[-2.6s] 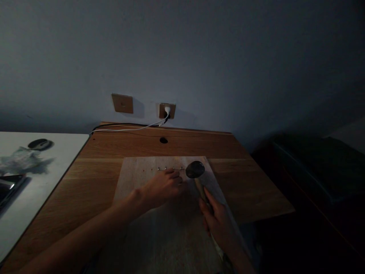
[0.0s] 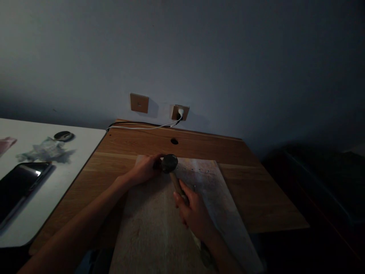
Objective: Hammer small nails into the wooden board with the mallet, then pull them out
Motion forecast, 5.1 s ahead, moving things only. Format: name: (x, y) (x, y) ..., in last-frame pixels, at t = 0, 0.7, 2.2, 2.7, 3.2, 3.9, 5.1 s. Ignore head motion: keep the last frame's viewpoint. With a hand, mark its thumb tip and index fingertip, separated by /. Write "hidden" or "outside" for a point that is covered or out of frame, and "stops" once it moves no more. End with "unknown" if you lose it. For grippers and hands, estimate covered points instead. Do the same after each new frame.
black rubber mallet with pale handle: (184, 198) (223, 212) (194, 212) (188, 204) (181, 193) (199, 211) (192, 224)
pale wooden board: (177, 214) (177, 214) (177, 214) (177, 214) (177, 214) (177, 214) (194, 210)
left hand: (158, 170)/(167, 159) (197, 189)/(198, 187) (151, 167)/(157, 166) (151, 169)/(156, 169) (149, 171)/(157, 158) (151, 170)/(157, 160) (151, 222)/(169, 201)
right hand: (174, 192)/(172, 180) (215, 202)/(212, 193) (186, 212)/(183, 198) (178, 199)/(173, 188) (171, 189)/(166, 180) (199, 203)/(198, 188) (241, 233)/(235, 220)

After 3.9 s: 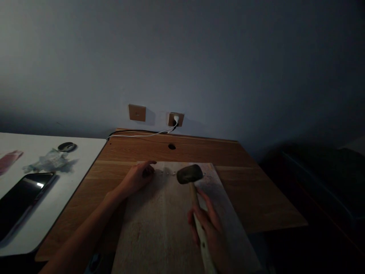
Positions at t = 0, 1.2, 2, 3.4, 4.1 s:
black rubber mallet with pale handle: (197, 212) (193, 226) stops
pale wooden board: (175, 216) (194, 212) (246, 190) (174, 213) (174, 213)
left hand: (150, 175)/(156, 165) (151, 224)/(168, 203) (236, 224)/(234, 208) (150, 172)/(158, 170) (155, 172)/(158, 174)
right hand: (195, 203)/(195, 190) (240, 233)/(234, 220) (293, 210)/(290, 207) (198, 172)/(200, 175) (190, 172)/(190, 176)

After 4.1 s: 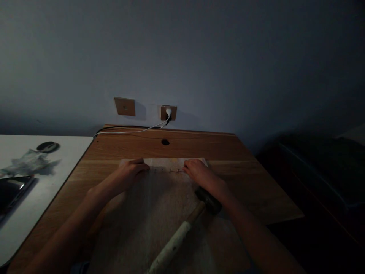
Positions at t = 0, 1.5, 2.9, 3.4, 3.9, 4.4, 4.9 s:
pale wooden board: (167, 213) (167, 213) (167, 213) (167, 213) (167, 213) (164, 208) (159, 201)
bunch of small metal nails: (169, 170) hidden hidden hidden (169, 195) stops
left hand: (146, 170)/(150, 172) (156, 168)/(155, 172) unknown
right hand: (185, 169)/(184, 173) (172, 168)/(165, 172) (152, 176)/(144, 175) (195, 199)/(187, 195) (206, 210)/(190, 207) (211, 200)/(201, 188) (211, 194)/(208, 181)

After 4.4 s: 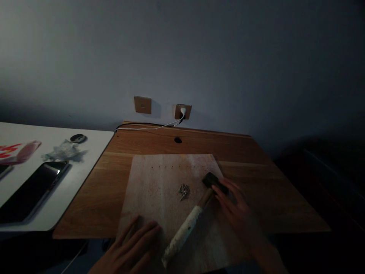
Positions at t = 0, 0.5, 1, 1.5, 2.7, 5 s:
black rubber mallet with pale handle: (195, 213) (195, 213) (195, 213) (195, 213) (242, 216) (313, 217)
pale wooden board: (176, 201) (170, 194) (137, 183) (158, 184) (183, 197) (183, 197)
left hand: (145, 268)/(162, 248) (128, 253)/(140, 229) unknown
right hand: (223, 198)/(213, 186) (224, 193)/(220, 180) (185, 192)/(186, 179) (207, 185)/(207, 179) (246, 221)/(233, 209) (269, 190)/(261, 184)

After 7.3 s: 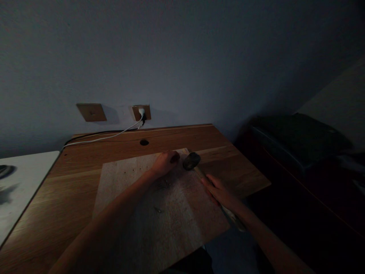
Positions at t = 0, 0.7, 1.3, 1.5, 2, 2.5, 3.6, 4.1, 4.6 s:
black rubber mallet with pale handle: (210, 187) (210, 187) (209, 180) (206, 176) (208, 176) (207, 179) (204, 180) (209, 184) (211, 186)
left hand: (174, 162)/(178, 159) (176, 161)/(178, 160) (175, 160)/(178, 159) (176, 162)/(180, 158) (174, 162)/(178, 160) (174, 162)/(177, 160) (173, 162)/(178, 160) (173, 162)/(175, 159) (166, 184)/(167, 184)
right hand: (200, 179)/(201, 181) (199, 179)/(200, 181) (200, 169)/(201, 175) (196, 167)/(197, 172) (199, 168)/(200, 174) (198, 171)/(196, 172) (195, 172)/(194, 175) (200, 174)/(198, 176) (202, 177)/(200, 179)

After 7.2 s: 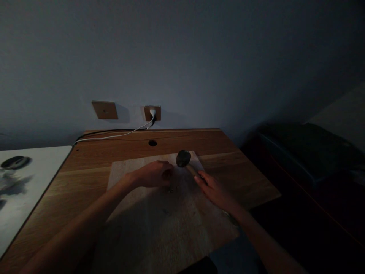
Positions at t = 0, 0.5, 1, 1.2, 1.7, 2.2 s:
black rubber mallet with pale handle: (203, 184) (213, 196) (211, 196) (211, 195) (200, 184) (198, 184)
left hand: (165, 180)/(169, 179) (164, 174)/(173, 170) (166, 166)/(171, 164) (166, 167)/(172, 164) (166, 167)/(170, 166) (163, 170)/(166, 168)
right hand: (195, 177)/(192, 176) (204, 188)/(200, 191) (202, 189)/(199, 191) (202, 188)/(199, 189) (191, 176)/(189, 181) (188, 177)/(187, 182)

